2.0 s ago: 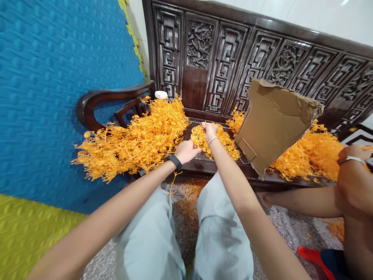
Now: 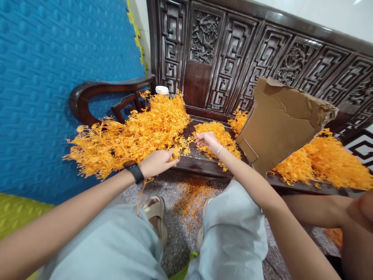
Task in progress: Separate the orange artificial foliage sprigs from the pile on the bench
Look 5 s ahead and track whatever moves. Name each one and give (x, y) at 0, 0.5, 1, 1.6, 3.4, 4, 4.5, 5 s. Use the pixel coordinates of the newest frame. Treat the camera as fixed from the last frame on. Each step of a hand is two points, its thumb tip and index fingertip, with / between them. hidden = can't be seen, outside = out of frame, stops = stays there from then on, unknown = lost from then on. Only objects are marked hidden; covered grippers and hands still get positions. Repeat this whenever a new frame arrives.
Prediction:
orange artificial foliage sprig: (178, 150) (191, 144) (194, 157) (179, 159) (211, 164) (187, 159) (187, 161) (186, 149)
left hand: (179, 160)/(172, 159) (195, 149)/(189, 146) (199, 160)/(188, 166) (175, 167)/(172, 166) (212, 166)/(201, 172) (189, 164)/(181, 166) (188, 165)/(181, 166) (190, 156)/(183, 155)
right hand: (197, 134)/(197, 138) (203, 125)/(202, 127) (225, 126)/(221, 127) (201, 132)/(197, 139) (233, 127)/(231, 128) (216, 134)/(216, 129) (191, 157)/(192, 156) (199, 131)/(201, 135)

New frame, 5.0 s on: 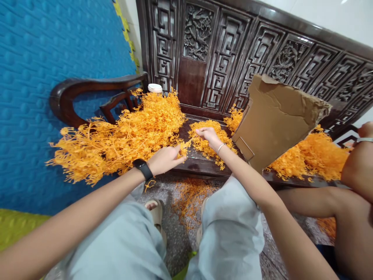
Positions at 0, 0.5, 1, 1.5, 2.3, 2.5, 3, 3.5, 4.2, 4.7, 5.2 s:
orange artificial foliage sprig: (182, 149) (187, 143) (191, 158) (174, 143) (175, 144) (175, 144) (184, 147) (194, 142) (193, 132) (188, 150) (170, 144)
left hand: (186, 157)/(179, 156) (190, 149)/(184, 148) (195, 164)/(187, 163) (181, 146)/(171, 150) (181, 147)/(172, 154) (181, 147)/(172, 154) (192, 153)/(183, 157) (200, 146)/(195, 151) (198, 136)/(196, 142) (196, 138)/(192, 150) (179, 149)/(167, 154)
right hand: (195, 131)/(197, 135) (196, 126)/(196, 130) (221, 131)/(221, 132) (206, 125)/(206, 128) (193, 133)/(193, 136) (191, 132)/(190, 134) (197, 128)/(197, 128) (202, 127)/(203, 123) (203, 120)/(204, 116) (216, 119)/(217, 117) (210, 123)/(211, 124)

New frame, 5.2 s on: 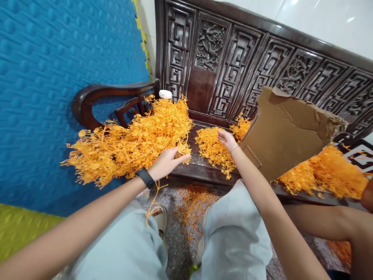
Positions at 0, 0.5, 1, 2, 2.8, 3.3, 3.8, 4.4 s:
orange artificial foliage sprig: (182, 151) (179, 143) (181, 144) (190, 145) (194, 151) (195, 150) (193, 154) (194, 157)
left hand: (190, 156)/(178, 161) (193, 145)/(183, 150) (201, 154)/(193, 148) (205, 152)/(197, 145) (209, 166)/(203, 166) (209, 163)/(203, 151) (205, 164)/(196, 173) (203, 167)/(186, 174)
right hand: (219, 131)/(220, 132) (203, 133)/(207, 132) (198, 152)/(197, 148) (205, 152)/(203, 154) (208, 166)/(211, 169) (208, 161)/(208, 165) (206, 164)/(207, 169) (208, 164)/(213, 174)

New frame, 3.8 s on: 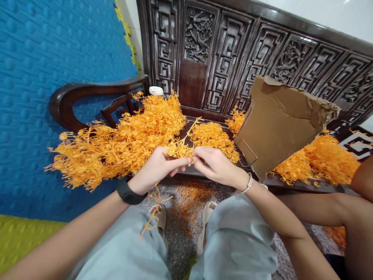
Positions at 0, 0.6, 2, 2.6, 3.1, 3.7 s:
orange artificial foliage sprig: (180, 151) (176, 154) (170, 142) (169, 143) (177, 147) (181, 158)
left hand: (193, 161)/(183, 170) (187, 164)/(169, 173) (182, 142)/(179, 151) (180, 143)/(175, 155) (188, 152)/(174, 161) (189, 165)/(184, 165)
right hand: (193, 160)/(196, 166) (191, 161)/(198, 170) (198, 154)/(198, 157) (207, 158)/(207, 162) (216, 132)/(218, 130) (181, 159)/(178, 157)

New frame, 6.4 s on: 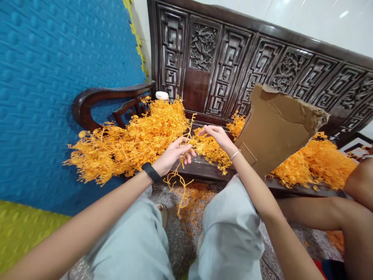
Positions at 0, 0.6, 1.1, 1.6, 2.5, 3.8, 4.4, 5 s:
orange artificial foliage sprig: (185, 149) (184, 143) (185, 143) (185, 143) (185, 146) (194, 138) (192, 145) (176, 143)
left hand: (194, 146)/(191, 144) (193, 143)/(190, 145) (196, 147)/(191, 150) (196, 146)/(192, 149) (190, 150)/(182, 157) (196, 140)/(195, 148) (197, 144)/(196, 153) (177, 141)/(177, 147)
right hand: (204, 127)/(200, 134) (197, 140)/(199, 138) (195, 142)/(196, 142) (200, 136)/(202, 136) (199, 142)/(198, 139) (201, 127)/(202, 127) (216, 123)/(215, 122) (207, 133)/(208, 129)

